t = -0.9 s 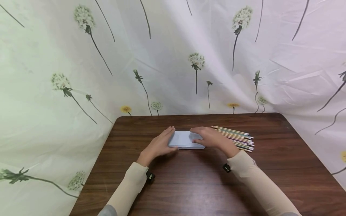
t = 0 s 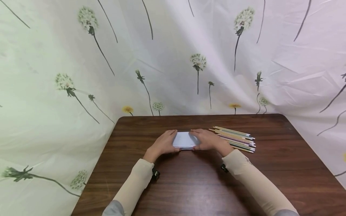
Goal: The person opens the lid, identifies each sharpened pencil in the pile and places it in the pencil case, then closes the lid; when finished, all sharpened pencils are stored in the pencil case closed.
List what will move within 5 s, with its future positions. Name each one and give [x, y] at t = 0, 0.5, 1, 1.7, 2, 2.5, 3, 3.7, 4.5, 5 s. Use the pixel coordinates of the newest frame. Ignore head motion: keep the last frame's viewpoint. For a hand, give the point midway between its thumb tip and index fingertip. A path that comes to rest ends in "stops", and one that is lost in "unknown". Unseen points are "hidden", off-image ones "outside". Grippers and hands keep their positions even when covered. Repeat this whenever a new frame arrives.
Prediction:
light blue pencil case: [185, 140] [186, 140] [186, 140] [187, 140] [186, 140] [186, 134] stops
left hand: [172, 139] [172, 139] [172, 140] [167, 138] [162, 138] stops
right hand: [184, 140] [184, 141] [184, 141] [184, 137] [186, 133] [194, 117] [197, 118] [198, 117] [212, 114] [231, 119]

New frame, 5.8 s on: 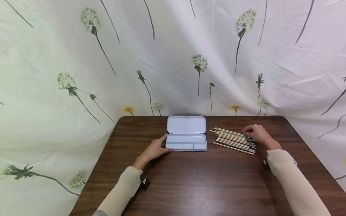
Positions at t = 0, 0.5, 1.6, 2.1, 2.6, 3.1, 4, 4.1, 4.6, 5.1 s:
yellow pencil: [231, 131] [231, 131] [224, 120] [206, 120] [187, 128] [186, 139] hidden hidden hidden hidden
right hand: [236, 133] [238, 134] [231, 123] [213, 122] [194, 128] [191, 138] [193, 135] [195, 133] [216, 127] [237, 133]

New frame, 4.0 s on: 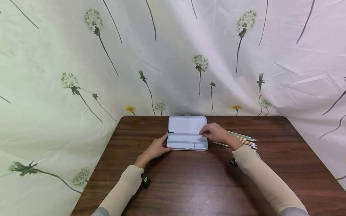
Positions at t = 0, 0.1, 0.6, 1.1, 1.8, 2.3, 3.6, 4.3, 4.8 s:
teal pencil: hidden hidden [236, 134] [236, 134] [237, 134] [237, 134] [197, 122] [187, 136] [186, 140]
right hand: [194, 135] [196, 132] [217, 127] [238, 132] [245, 137] [244, 138] [205, 123] [192, 134] [190, 139]

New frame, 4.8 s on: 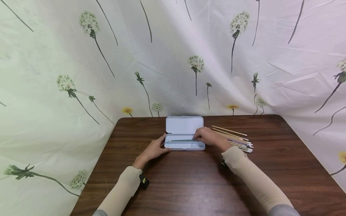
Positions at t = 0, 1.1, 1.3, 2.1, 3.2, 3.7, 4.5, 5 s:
yellow pencil: hidden hidden hidden hidden [232, 137] [232, 137] [229, 132] [221, 125]
right hand: [188, 140] [191, 132] [196, 128] [231, 129] [242, 141] [240, 142] [239, 137] [227, 128]

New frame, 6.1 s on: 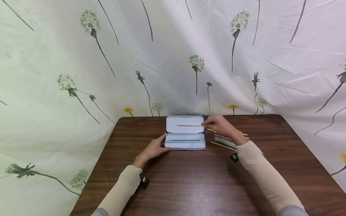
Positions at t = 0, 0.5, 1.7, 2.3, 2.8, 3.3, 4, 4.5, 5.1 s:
yellow pencil: [189, 125] [184, 134] [184, 139] stops
right hand: [196, 126] [189, 133] [189, 137] [196, 127] [213, 125] [228, 132] [230, 144] stops

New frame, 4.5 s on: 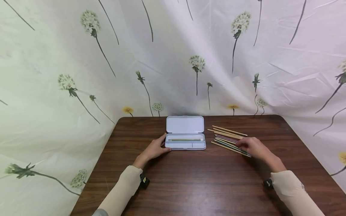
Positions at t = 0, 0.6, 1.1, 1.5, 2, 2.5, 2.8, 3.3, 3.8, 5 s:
yellow pencil: [230, 144] [230, 144] [223, 137] [210, 130] [193, 126] [185, 131] [184, 135] [184, 138] stops
right hand: [231, 146] [232, 147] [227, 139] [213, 131] [195, 127] [187, 131] [185, 134] [185, 137] [184, 137] [196, 129]

